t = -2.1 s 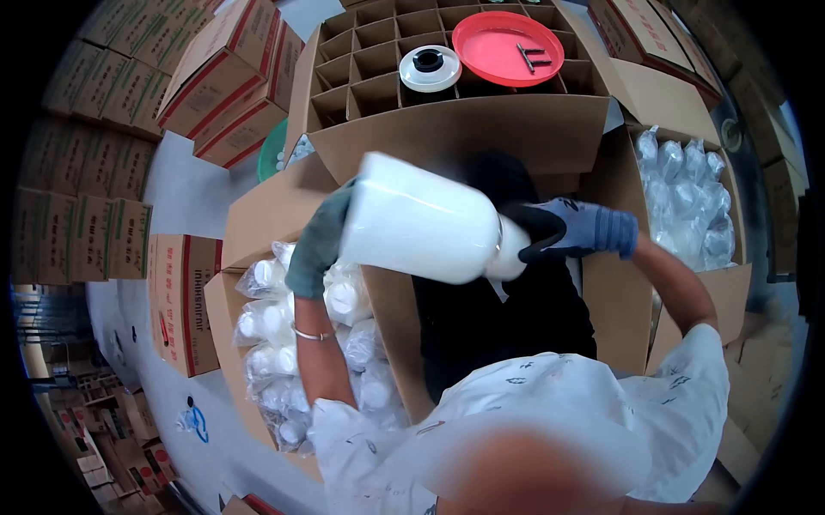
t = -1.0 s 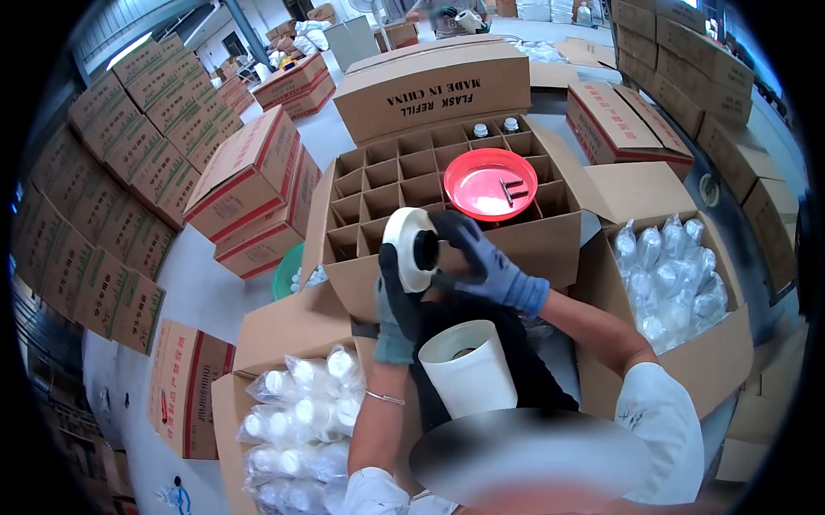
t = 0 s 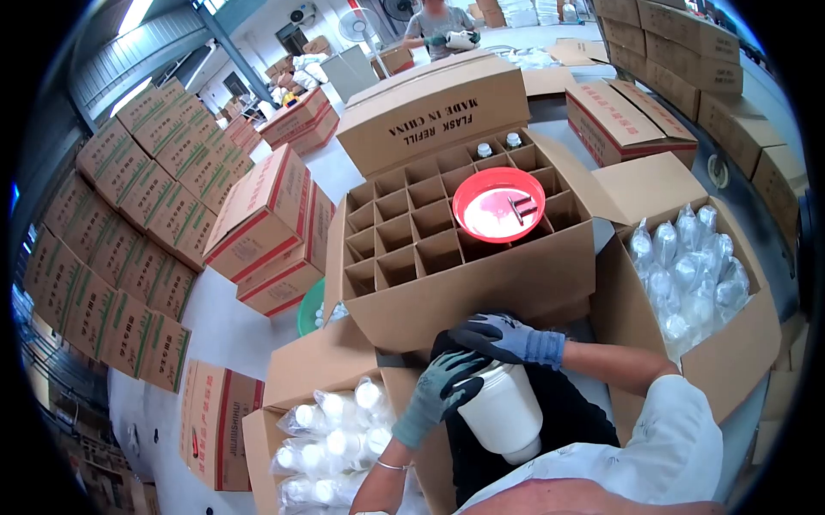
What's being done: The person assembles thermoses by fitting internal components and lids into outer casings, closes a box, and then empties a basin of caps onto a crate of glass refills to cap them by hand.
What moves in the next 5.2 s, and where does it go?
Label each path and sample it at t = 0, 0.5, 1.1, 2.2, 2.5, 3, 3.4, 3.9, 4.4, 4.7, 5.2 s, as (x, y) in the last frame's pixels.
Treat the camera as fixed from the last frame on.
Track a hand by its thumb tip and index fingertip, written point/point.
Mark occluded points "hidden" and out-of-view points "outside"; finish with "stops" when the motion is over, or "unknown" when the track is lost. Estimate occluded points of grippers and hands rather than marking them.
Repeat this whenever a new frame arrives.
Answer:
cream-white thermos with handle: (500, 409) (494, 412) (496, 415) (540, 431) (539, 447) (518, 356) (499, 340) (438, 374) (433, 376) (439, 392) (434, 358)
cream-white round thermos base with black center: (482, 366) (480, 380) (478, 388) (571, 415) (592, 421) (580, 333) (559, 315) (452, 346) (450, 354) (467, 377) (495, 338)
small two-pronged metal key: (522, 209) (522, 209) (522, 209) (522, 209) (522, 209) (522, 209) (522, 209) (499, 266) (464, 340) (481, 299) (502, 242)
left hand: (478, 387)/(484, 359) (477, 396)/(473, 365) (478, 408)/(469, 378) (501, 405)/(507, 398) (507, 419)/(514, 417) (493, 368)/(497, 345) (482, 342)/(494, 324) (382, 363)/(394, 360) (398, 361)/(404, 355) (410, 364)/(414, 356) (425, 366)/(423, 355)
right hand: (471, 351)/(453, 340) (466, 363)/(449, 350) (454, 382)/(454, 370) (571, 430)/(568, 385) (573, 427)/(548, 399) (556, 333)/(539, 309) (546, 283)/(520, 282) (505, 213)/(510, 201) (486, 324)/(456, 308) (490, 372)/(470, 369) (500, 340)/(480, 330)

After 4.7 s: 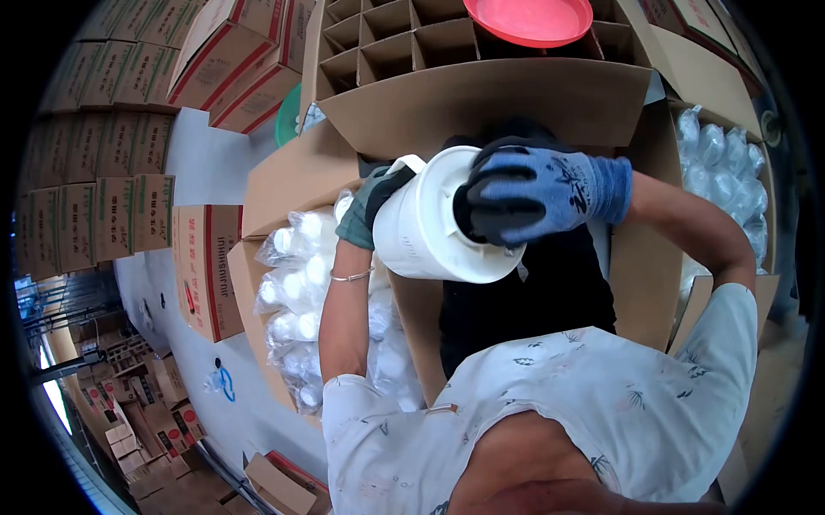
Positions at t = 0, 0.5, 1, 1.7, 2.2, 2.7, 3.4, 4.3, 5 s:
cream-white thermos with handle: (432, 221) (429, 192) (501, 258) (541, 274) (541, 274) (541, 274) (541, 274) (541, 274) (528, 297)
cream-white round thermos base with black center: (472, 214) (533, 180) (541, 327) hidden hidden hidden hidden hidden hidden
small two-pronged metal key: (502, 106) (537, 45) (558, 7) stops
clear plastic bag: hidden hidden hidden hidden hidden (760, 229) (769, 157) (511, 63) (526, 280)
left hand: (397, 182)/(403, 171) (413, 208)/(412, 188) (506, 266)/(529, 236) (649, 285)/(672, 247) (698, 329)/(716, 307) (541, 156)/(558, 132) (550, 112)/(550, 95) (471, 112)/(463, 85) (468, 329)/(450, 274)
right hand: (509, 221)/(483, 215) (528, 175)/(501, 153) (586, 10)/(587, 14) (673, 193)/(688, 183) (702, 318)/(714, 324) (748, 212)/(754, 213) unknown

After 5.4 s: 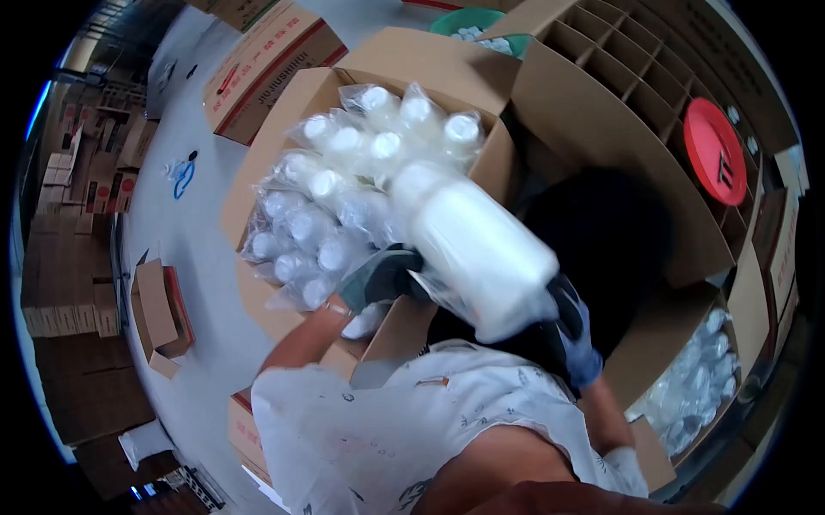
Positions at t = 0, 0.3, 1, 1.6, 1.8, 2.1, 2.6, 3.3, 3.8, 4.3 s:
cream-white thermos with handle: (474, 247) (291, 108) hidden hidden hidden hidden hidden hidden hidden hidden
clear plastic bag: (477, 255) (295, 103) hidden hidden hidden hidden hidden hidden hidden hidden
red-printed cardboard box of bagged thermoses: (361, 193) (370, 194) (360, 189) (355, 242) (361, 208) (363, 200) (362, 206) (363, 203) (326, 178) (337, 180)
left hand: (416, 255)/(429, 254) (313, 126)/(313, 122) (387, 258)/(388, 247) (348, 369)/(344, 364) (322, 285)/(318, 283) (237, 224)/(229, 223) (215, 256)/(222, 244) (313, 228)/(291, 213) (261, 268)/(274, 268) (303, 287)/(321, 290)
right hand: (543, 318)/(542, 292) (470, 101)/(477, 90) (486, 96)/(488, 88) (437, 173)/(420, 147) (420, 201)/(400, 180) (421, 202)/(402, 181) (418, 200)/(400, 178) (413, 176)/(457, 147) (489, 160)/(490, 134) (514, 209)/(505, 186)

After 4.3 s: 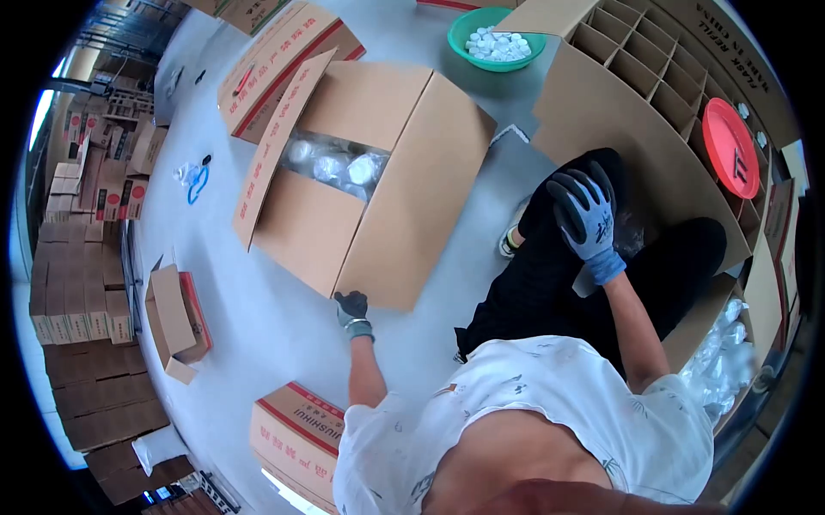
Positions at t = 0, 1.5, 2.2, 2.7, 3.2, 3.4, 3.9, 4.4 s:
red-printed cardboard box of bagged thermoses: (363, 180) (345, 159) (384, 114) stops
pale lavender thermos casing: hidden hidden hidden hidden (762, 394) (742, 293) (657, 301) (647, 298)
left hand: (335, 289)/(354, 291) (331, 240)/(301, 214) (667, 193)/(679, 186) (704, 224)/(714, 219) (765, 294)/(768, 282) (777, 226)/(777, 244) (715, 235)/(713, 245) (691, 223)/(681, 227)
right hand: (565, 205)/(557, 183) (519, 251)/(506, 228) (711, 374)/(717, 371) (695, 403)/(702, 412) unknown

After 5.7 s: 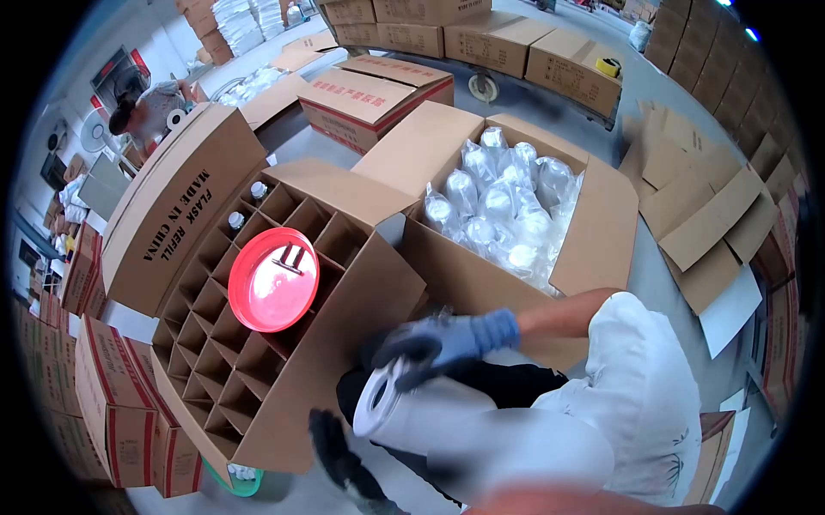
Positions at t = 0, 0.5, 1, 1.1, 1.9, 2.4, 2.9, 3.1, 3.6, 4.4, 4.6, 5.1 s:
pale lavender thermos casing: (432, 415) (435, 421) (443, 412) (443, 412) (443, 412) (443, 412) (443, 412) (443, 412) (407, 467) (370, 442) (375, 447) (365, 447)
pale lavender round thermos base with black center: (379, 397) (334, 372) (307, 334) (308, 323) (279, 289) stops
silver glass flask refill: (236, 221) (236, 221) (236, 221) (236, 221) (237, 226) (201, 220) (308, 400) (364, 461) hidden hidden hidden hidden
pale lavender thermos cup lid: hidden hidden hidden hidden hidden hidden hidden hidden (441, 453) (461, 444) stops
left hand: (362, 441)/(342, 412) (337, 397)/(316, 363) (325, 350)/(302, 333) (317, 334)/(290, 318) (299, 321)/(285, 303) (280, 318)/(240, 309) (292, 420)/(236, 384) (348, 486)/(292, 454) (410, 482)/(376, 473) (406, 461)/(372, 460) (404, 463)/(370, 459) (390, 457)/(360, 452)
right hand: (406, 391)/(382, 368) (303, 384)/(265, 334) (303, 334)/(267, 299) (302, 327)/(278, 294) (229, 226)/(228, 215) (216, 172)/(218, 173) (376, 361)/(359, 358) (478, 378)/(450, 356) (486, 443)/(452, 466) (375, 448)/(330, 405) (376, 466)/(332, 426) (425, 463)/(375, 408)

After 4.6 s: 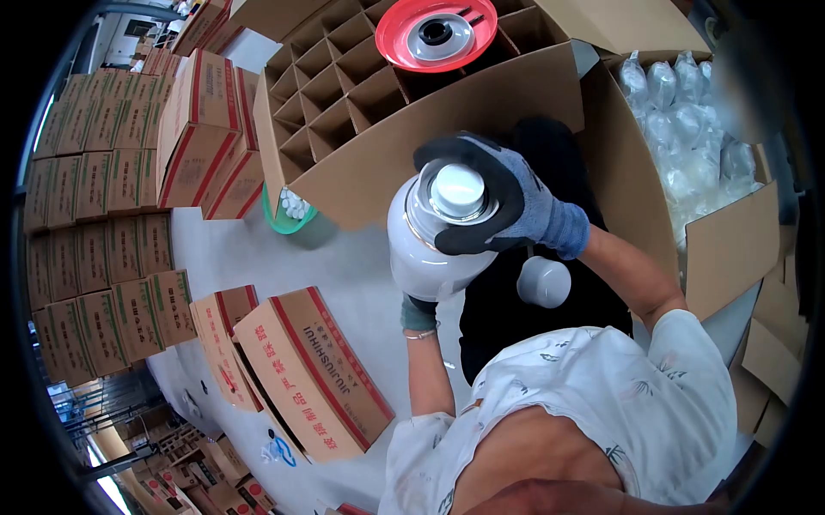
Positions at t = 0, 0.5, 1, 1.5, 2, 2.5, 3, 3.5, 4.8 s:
pale lavender thermos casing: (442, 234) (428, 233) (445, 232) (470, 226) (486, 147) (493, 162) (537, 225) (535, 222) (561, 266)
pale lavender round thermos base with black center: (438, 36) (438, 36) (438, 36) (438, 36) (438, 36) (438, 36) (443, 41) (420, 72) (574, 250)
pale lavender thermos cup lid: (544, 282) (544, 282) (569, 239) (570, 227) (579, 189) (577, 232) hidden hidden hidden
left hand: (453, 271)/(426, 246) (444, 257)/(421, 233) (443, 255)/(422, 231) (439, 250)/(420, 223) (411, 167)/(406, 140) (409, 142)/(409, 120) (540, 216)/(560, 195) (401, 65)/(415, 40) (506, 213)/(493, 178)
right hand: (445, 240)/(431, 161) (486, 279)/(483, 182) (599, 284)/(573, 216) (581, 246)/(565, 164) (615, 216)/(620, 159) (603, 219)/(563, 213) (468, 37)/(459, 27) (430, 65)/(408, 28) (571, 250)/(547, 195)

